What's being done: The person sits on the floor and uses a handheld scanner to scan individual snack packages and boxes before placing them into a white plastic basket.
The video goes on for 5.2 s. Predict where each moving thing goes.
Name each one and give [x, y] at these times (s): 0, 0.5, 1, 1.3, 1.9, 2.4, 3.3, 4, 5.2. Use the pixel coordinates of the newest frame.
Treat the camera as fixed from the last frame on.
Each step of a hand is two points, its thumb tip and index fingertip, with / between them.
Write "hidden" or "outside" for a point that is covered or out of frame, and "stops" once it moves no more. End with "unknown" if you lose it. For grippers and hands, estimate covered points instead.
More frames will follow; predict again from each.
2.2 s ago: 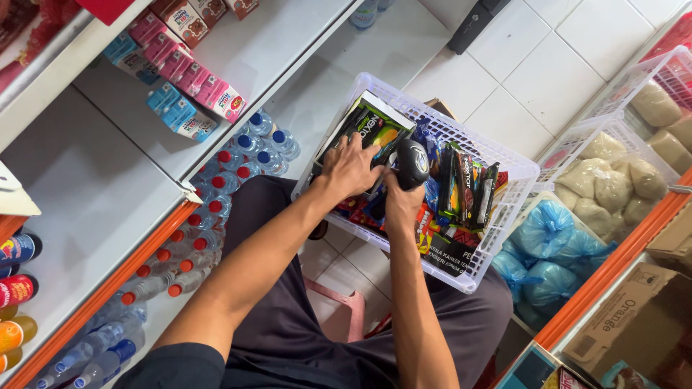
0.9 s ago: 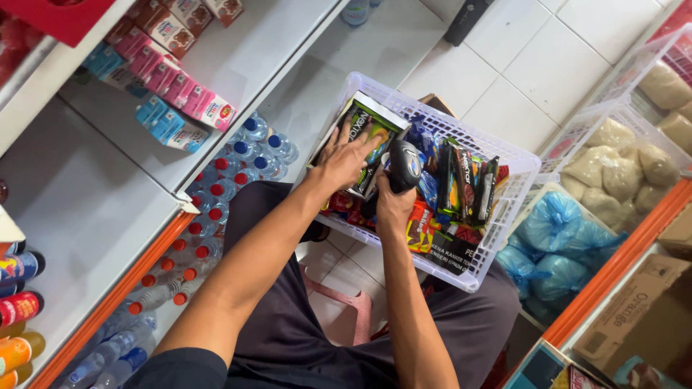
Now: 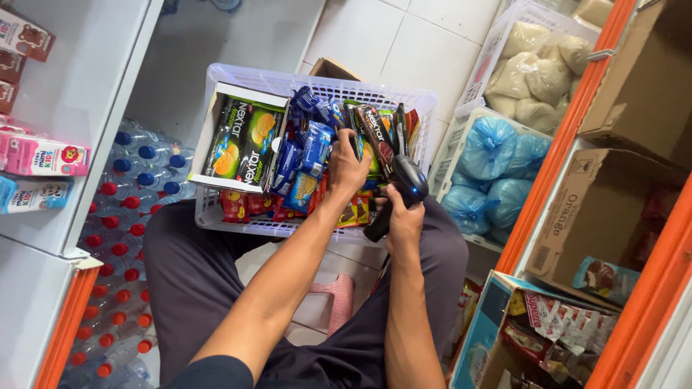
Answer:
black handheld barcode scanner: [407, 180] [398, 177] [380, 196] [360, 217] [355, 220] [354, 220] [358, 206] [319, 171] [417, 186]
green Nextar snack packet: [356, 135] [361, 194] [333, 169] [321, 155] [319, 162] [312, 153] [293, 157] [283, 163] [276, 156]
left hand: [369, 152]/[352, 133] [344, 203]/[354, 186] [329, 181]/[333, 165] [317, 166]/[322, 146] [315, 167]/[320, 148] [306, 161]/[309, 139] [289, 168]/[292, 142] [288, 180]/[282, 162] [389, 162]/[374, 155]
right hand: [391, 187]/[394, 184] [374, 185]/[380, 178] [364, 209]/[374, 191] [364, 225]/[363, 204] [357, 229]/[356, 208] [358, 230]/[357, 207] [348, 222]/[357, 203] [303, 187]/[309, 182] [404, 192]/[401, 189]

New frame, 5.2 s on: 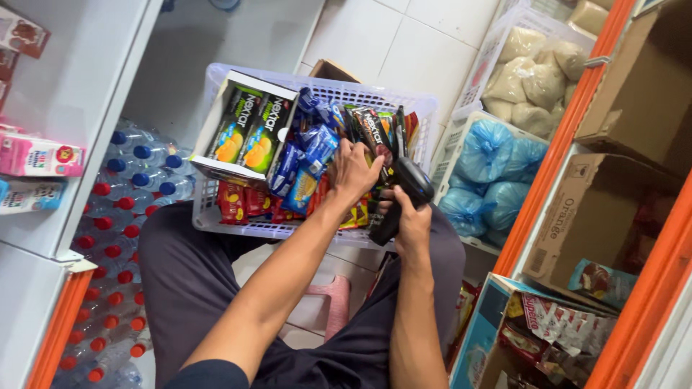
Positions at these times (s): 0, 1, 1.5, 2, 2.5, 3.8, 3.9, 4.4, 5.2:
black handheld barcode scanner: [411, 183] [387, 185] [360, 233] [348, 237] [341, 188] [319, 167] [317, 166] [333, 166] [399, 177]
brown Nextar snack packet: [374, 135] [346, 196] [301, 189] [297, 193] [252, 149] [253, 148] [253, 147] [214, 147] [214, 147]
left hand: [381, 158]/[366, 152] [352, 204]/[361, 200] [307, 193]/[314, 172] [306, 196]/[314, 173] [257, 163]/[255, 137] [271, 149]/[280, 132] [272, 150]/[278, 138] [307, 172]/[301, 152] [333, 188]/[342, 168]
right hand: [398, 188]/[395, 186] [364, 194]/[370, 185] [367, 237]/[367, 225] [359, 243]/[358, 229] [324, 208]/[328, 200] [301, 188]/[310, 175] [302, 189]/[310, 175] [320, 181]/[324, 173] [376, 185]/[381, 176]

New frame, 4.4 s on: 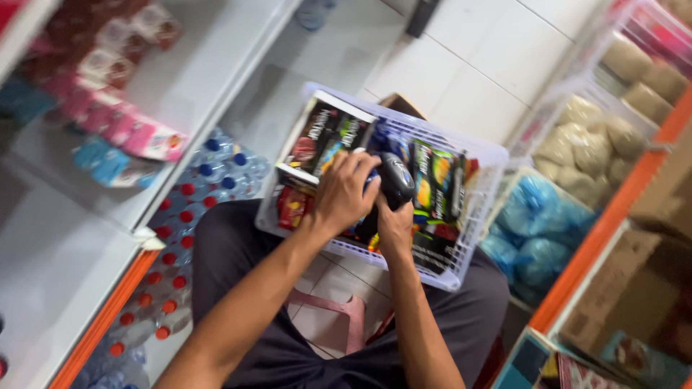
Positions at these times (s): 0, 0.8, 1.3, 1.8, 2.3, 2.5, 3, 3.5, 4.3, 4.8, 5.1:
black handheld barcode scanner: [395, 180] [454, 204] [429, 212] [399, 241] [391, 241] [410, 229] [384, 191] [383, 191] [468, 203] [472, 203] [457, 203]
green Nextar snack packet: [423, 177] [427, 185] [395, 217] [363, 193] [356, 197] [343, 175] [347, 169] [354, 169] [375, 156] stops
bunch of green Nextar packets: [448, 185] [448, 185] [448, 185] [448, 185] [448, 185] [448, 185] [448, 185] [448, 185] [432, 170] [432, 175] [409, 204]
left hand: [378, 181]/[376, 162] [390, 201]/[400, 184] [379, 226]/[386, 206] [360, 195]/[364, 175] [357, 205]/[359, 175] [340, 185]/[343, 158] [352, 184]/[335, 155] [352, 177]/[348, 153] [438, 197]/[423, 178] [430, 192]/[420, 191] [397, 222]/[396, 209]
right hand: [380, 192]/[383, 186] [431, 207]/[436, 200] [404, 221]/[411, 210] [407, 251]/[411, 234] [399, 253]/[405, 231] [389, 247]/[395, 235] [369, 204]/[372, 198] [365, 201]/[367, 197] [451, 209]/[452, 204] [454, 209]/[455, 204] [430, 212]/[436, 205]

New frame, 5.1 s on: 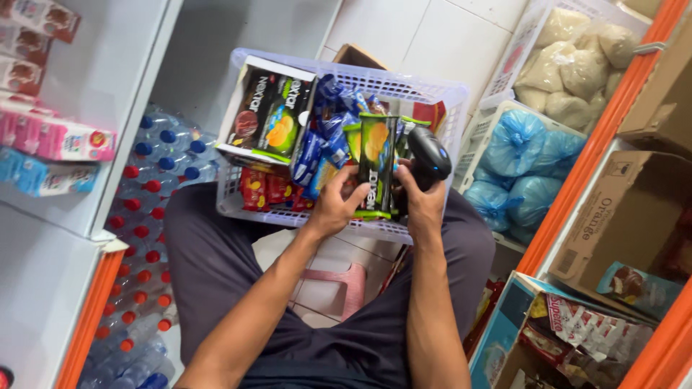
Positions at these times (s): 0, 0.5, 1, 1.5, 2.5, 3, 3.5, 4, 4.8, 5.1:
black handheld barcode scanner: [428, 157] [397, 170] [421, 187] [411, 182] [401, 180] [412, 186] [408, 187] [413, 182] [339, 147] [340, 152]
bunch of green Nextar packets: [375, 165] [348, 182] [350, 193] [351, 197] [357, 202] [355, 197] [354, 198] [347, 202] [279, 118] [288, 124]
left hand: [368, 186]/[366, 172] [367, 197]/[364, 168] [359, 204]/[362, 180] [361, 213]/[365, 191] [365, 223]/[368, 198] [362, 218]/[365, 195] [361, 220]/[365, 198] [353, 224]/[361, 197] [279, 125]/[263, 89] [285, 146]/[269, 105]
right hand: [401, 170]/[407, 162] [373, 179]/[372, 171] [418, 201]/[432, 189] [418, 191]/[425, 181] [408, 201]/[417, 176] [417, 200]/[429, 186] [411, 201]/[423, 187] [397, 204]/[408, 176] [320, 162]/[326, 144] [322, 168]/[327, 149]

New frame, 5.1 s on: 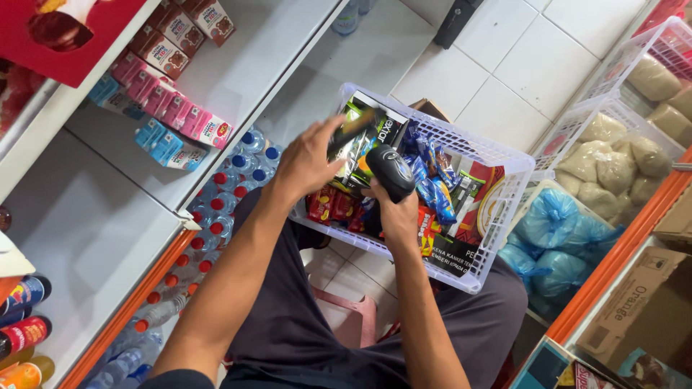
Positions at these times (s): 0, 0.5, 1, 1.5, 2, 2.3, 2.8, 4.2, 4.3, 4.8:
black handheld barcode scanner: [390, 172] [396, 172] [393, 174] [392, 174] [397, 177] [456, 194] [495, 207] [472, 202] [464, 194] [444, 197]
bunch of green Nextar packets: [354, 137] [359, 135] [360, 134] [357, 138] [368, 140] [373, 114] stops
green Nextar snack packet: [463, 197] [463, 197] [463, 197] [463, 197] [463, 197] [463, 197] [499, 156] [458, 214] [454, 210] [432, 222]
left hand: [343, 156]/[337, 118] [351, 173]/[354, 128] [343, 160]/[355, 126] [340, 148]/[345, 121] [372, 138]/[367, 114] [434, 183]/[439, 171] [455, 193]/[454, 164] [402, 206]/[411, 196] [402, 217]/[412, 197] [401, 226]/[413, 197]
right hand: [373, 182]/[378, 167] [378, 177]/[383, 166] [374, 180]/[378, 169] [374, 181]/[378, 170] [380, 184]/[381, 172] [441, 196]/[441, 191] [480, 208]/[478, 202] [448, 204]/[459, 197] [441, 201]/[452, 192] [423, 204]/[430, 196]

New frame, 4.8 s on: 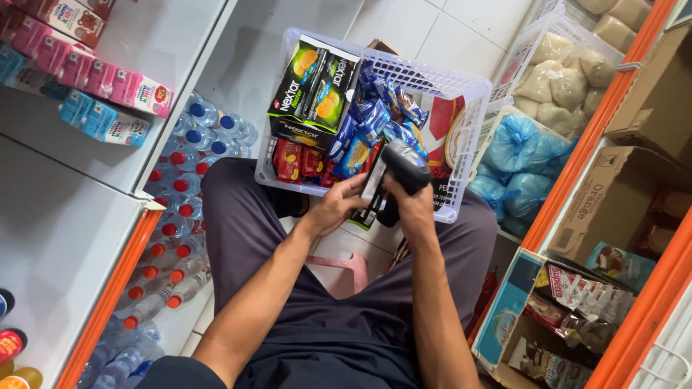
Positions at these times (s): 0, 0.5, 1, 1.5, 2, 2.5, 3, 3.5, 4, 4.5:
black handheld barcode scanner: [405, 168] [410, 196] [398, 206] [404, 201] [370, 136] [365, 127] [365, 123] [374, 133] [372, 170] [291, 259]
Nextar cardboard display box: [316, 92] [316, 92] [316, 92] [316, 92] [316, 92] [316, 92] [314, 119] [310, 148] [299, 217] outside
green Nextar snack packet: [373, 189] [371, 157] [366, 153] [365, 156] [322, 118] [324, 109] [329, 123] [338, 146] [333, 189] [211, 330]
left hand: [369, 204]/[378, 173] [359, 170]/[372, 147] [359, 165]/[371, 143] [356, 166]/[366, 144] [319, 134]/[320, 119] [338, 137]/[329, 113] [297, 118]/[284, 103] [304, 150]/[290, 129] [298, 207]/[276, 164] [184, 336]/[143, 282]
right hand: [386, 178]/[392, 169] [415, 209]/[419, 184] [406, 214]/[410, 200] [402, 216]/[409, 194] [353, 151]/[356, 148] [348, 136]/[358, 132] [348, 130]/[358, 126] [349, 149]/[362, 128] [348, 198]/[353, 176] [275, 288]/[273, 260]

